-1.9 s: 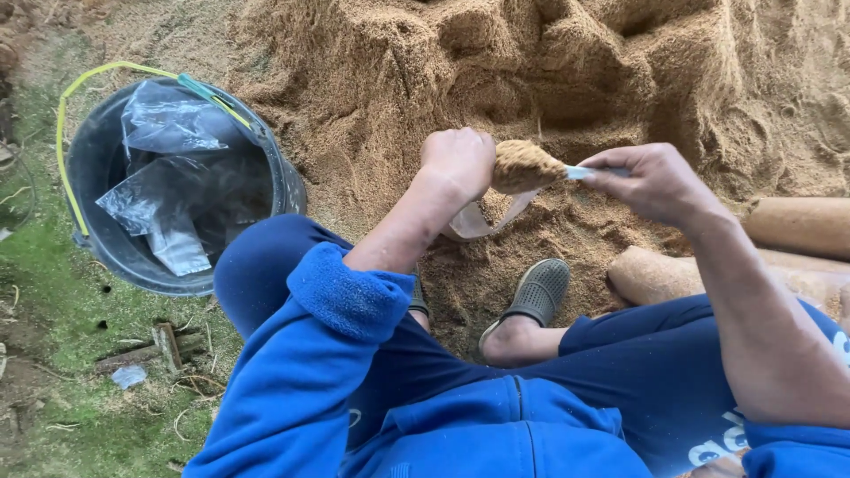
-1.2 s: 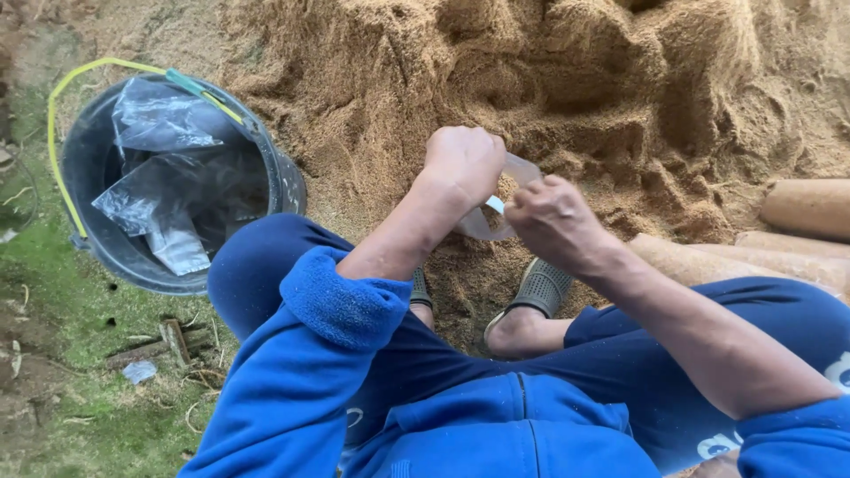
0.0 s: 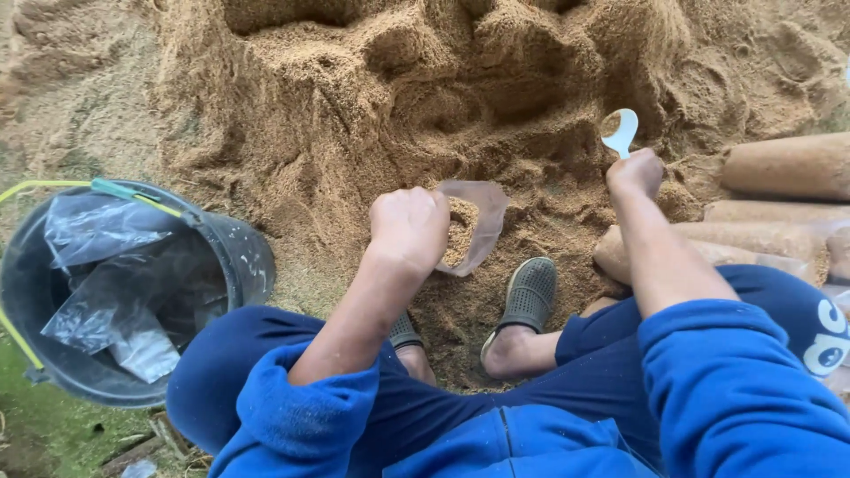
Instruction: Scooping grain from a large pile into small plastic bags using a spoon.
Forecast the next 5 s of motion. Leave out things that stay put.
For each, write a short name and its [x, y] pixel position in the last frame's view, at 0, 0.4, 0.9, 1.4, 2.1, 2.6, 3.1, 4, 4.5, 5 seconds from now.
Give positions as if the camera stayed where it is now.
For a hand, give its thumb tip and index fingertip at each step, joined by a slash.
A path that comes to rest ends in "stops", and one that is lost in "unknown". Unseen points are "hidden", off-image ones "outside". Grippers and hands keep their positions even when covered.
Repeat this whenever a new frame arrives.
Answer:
white plastic spoon: [623, 143] [533, 144] [477, 156] [520, 136] [520, 211] [481, 252] [589, 145] [479, 159] [497, 151] [546, 170]
left hand: [429, 215]/[428, 224] [428, 218]/[429, 229] [428, 216]/[430, 226] [430, 210]/[428, 214] [439, 221]/[428, 210] [442, 214]/[436, 208] [432, 226]/[429, 233] [437, 223]/[436, 235] [437, 210]/[432, 212] [438, 225]/[421, 219]
right hand: [623, 169]/[618, 169] [529, 167]/[534, 153] [485, 168]/[480, 154] [545, 146]/[531, 127] [548, 211]/[532, 211] [509, 245]/[509, 246] [619, 165]/[618, 153] [474, 175]/[474, 158] [511, 162]/[504, 143] [582, 180]/[562, 168]

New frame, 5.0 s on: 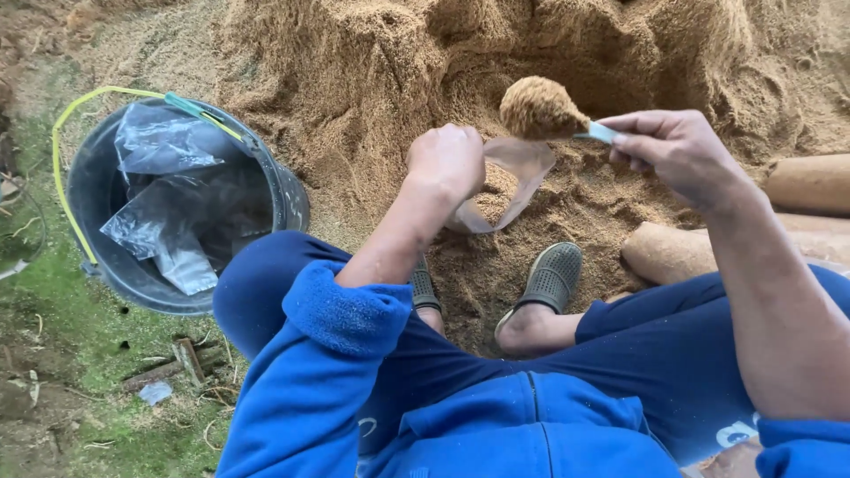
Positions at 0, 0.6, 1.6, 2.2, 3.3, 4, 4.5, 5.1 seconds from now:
white plastic spoon: [584, 126] [534, 185] [640, 121] [507, 129] [545, 167] [604, 101] [590, 197] [537, 183]
clear plastic bag of grain: [501, 186] [502, 191] [502, 181] [502, 183] [483, 192] [491, 184] [503, 180] [504, 185]
left hand: [468, 172]/[453, 164] [471, 162]/[455, 161] [455, 176]/[451, 185] [454, 168]/[456, 181] [466, 151]/[445, 148] [449, 156]/[445, 162] [456, 156]/[449, 165] [464, 163]/[451, 166]
right hand: [619, 139]/[600, 126] [573, 187]/[566, 185] [638, 147]/[636, 136] [512, 139]/[512, 127] [577, 173]/[561, 164] [640, 122]/[630, 111] [582, 219]/[581, 213] [538, 190]/[540, 180]

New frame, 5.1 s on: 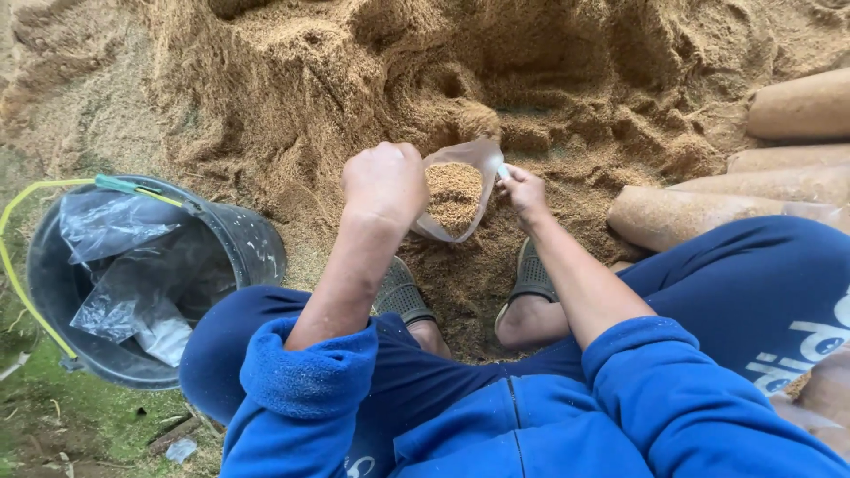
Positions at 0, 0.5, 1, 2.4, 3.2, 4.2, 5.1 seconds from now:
white plastic spoon: [501, 169] [488, 137] [470, 135] [487, 159] [466, 99] [503, 101] [456, 173]
clear plastic bag of grain: [454, 190] [454, 188] [446, 187] [450, 192] [443, 180] [437, 185] [442, 189]
left hand: [407, 179]/[398, 185] [410, 177]/[399, 186] [396, 173]/[397, 181] [408, 174]/[391, 182] [394, 179]/[399, 192] [390, 177]/[387, 180] [399, 171]/[401, 174]
right hand: [503, 176]/[504, 165] [488, 140]/[490, 142] [481, 146]/[478, 137] [533, 152]/[519, 154] [479, 121]/[472, 107] [536, 102]/[515, 96] [491, 171]/[489, 179]

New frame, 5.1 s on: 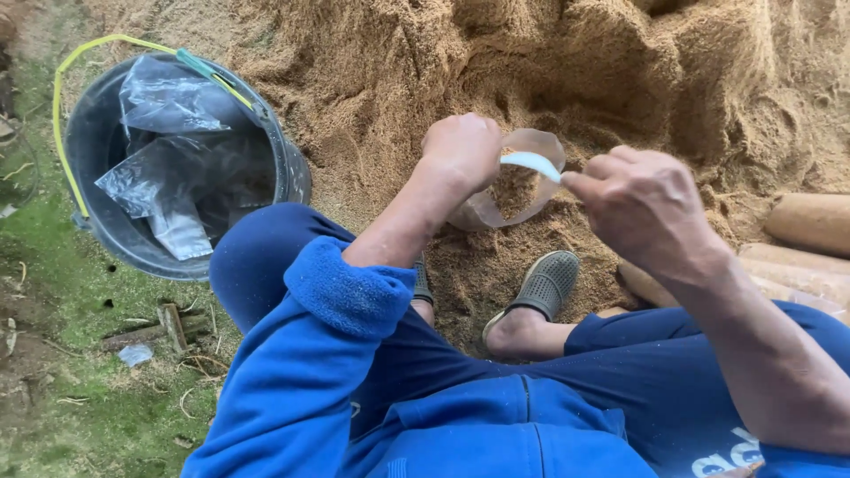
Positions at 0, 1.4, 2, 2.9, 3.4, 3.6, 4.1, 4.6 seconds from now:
white plastic spoon: [547, 170] [540, 167] [541, 162] [551, 165] [621, 102] [595, 99] [542, 163] [519, 108]
clear plastic bag of grain: [511, 183] [499, 199] [497, 193] [499, 182] [504, 188] [500, 183] [508, 177] [517, 179]
left hand: [480, 150]/[478, 154] [461, 172]/[449, 173] [482, 159]/[468, 156] [462, 151]/[450, 148] [499, 154]/[459, 135] [504, 156]/[457, 147] [480, 152]/[463, 160] [485, 157]/[470, 165]
right hand: [583, 180]/[575, 187] [566, 150]/[556, 163] [573, 159]/[564, 163] [598, 174]/[590, 178] [653, 136]/[641, 134] [614, 121]/[606, 123] [561, 182]/[555, 185] [524, 117]/[522, 118]

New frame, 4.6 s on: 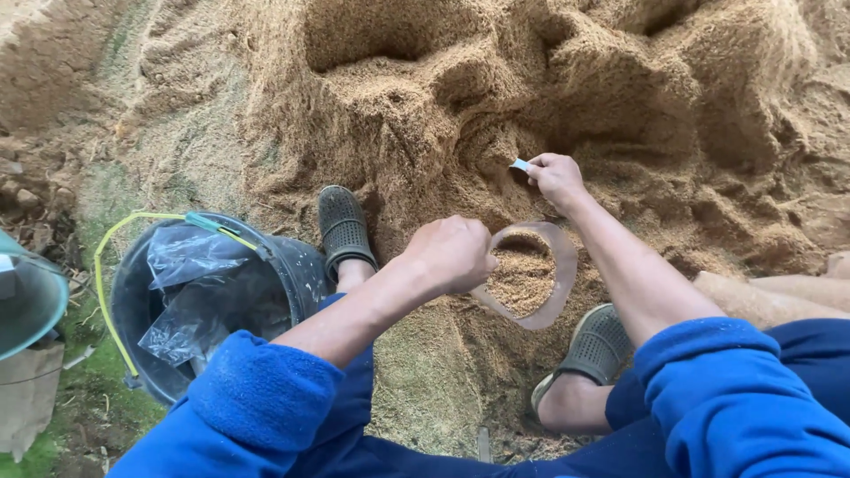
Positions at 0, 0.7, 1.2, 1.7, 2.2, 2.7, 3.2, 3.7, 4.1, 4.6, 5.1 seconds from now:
white plastic spoon: [517, 163] [574, 156] [552, 245] [583, 215] [604, 146] [511, 156] [552, 140] [598, 198] [547, 268] [533, 284] [532, 294]
clear plastic bag of grain: [523, 274] [515, 278] [511, 284] [517, 280] [517, 280] [514, 279] stops
left hand: [482, 261]/[471, 267] [476, 253]/[469, 271] [478, 245]/[467, 260] [476, 256]/[461, 272] [477, 266]/[463, 279] [475, 260]/[465, 275] [479, 253]/[471, 266] [470, 260]/[461, 279] [459, 254]/[454, 273] [465, 262]/[457, 265] [467, 258]/[456, 264]
right hand: [524, 172]/[523, 171] [619, 164]/[606, 170] [605, 245]/[603, 249] [641, 206]/[634, 213] [625, 163]/[617, 154] [521, 167]/[516, 154] [580, 157]/[569, 137] [646, 208]/[622, 195] [605, 282]/[576, 266] [579, 303]/[583, 309] [576, 307]/[575, 313]

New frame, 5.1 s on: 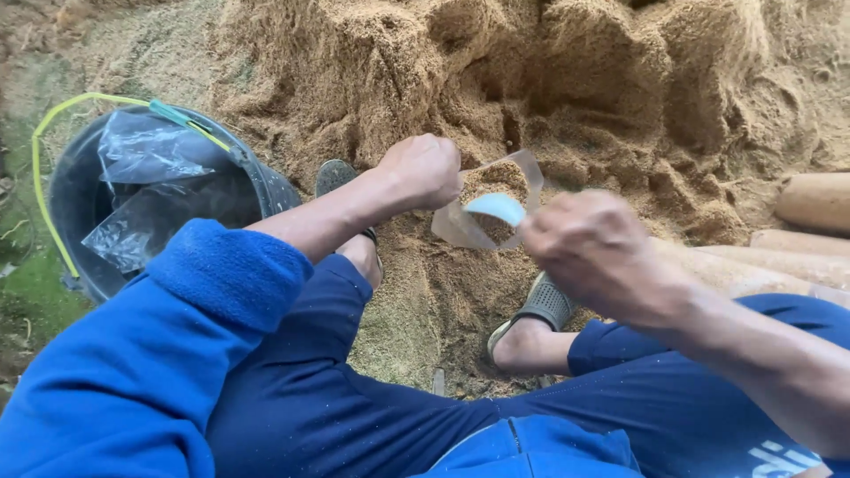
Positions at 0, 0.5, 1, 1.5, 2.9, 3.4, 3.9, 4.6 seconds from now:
white plastic spoon: [510, 211] [518, 201] [569, 99] [481, 124] [534, 170] [535, 185] [646, 140] [644, 143]
left hand: [448, 180]/[435, 188] [439, 176]/[432, 187] [441, 181]/[431, 196] [445, 180]/[438, 192] [455, 175]/[438, 195] [449, 169]/[434, 186] [513, 174]/[502, 184] [507, 170]/[515, 181]
right hand: [549, 225]/[547, 233] [561, 198]/[557, 204] [604, 107]/[598, 97] [488, 136]/[487, 121] [579, 183]/[570, 182] [583, 191]/[572, 190] [714, 154]/[699, 133] [701, 160]/[689, 138]

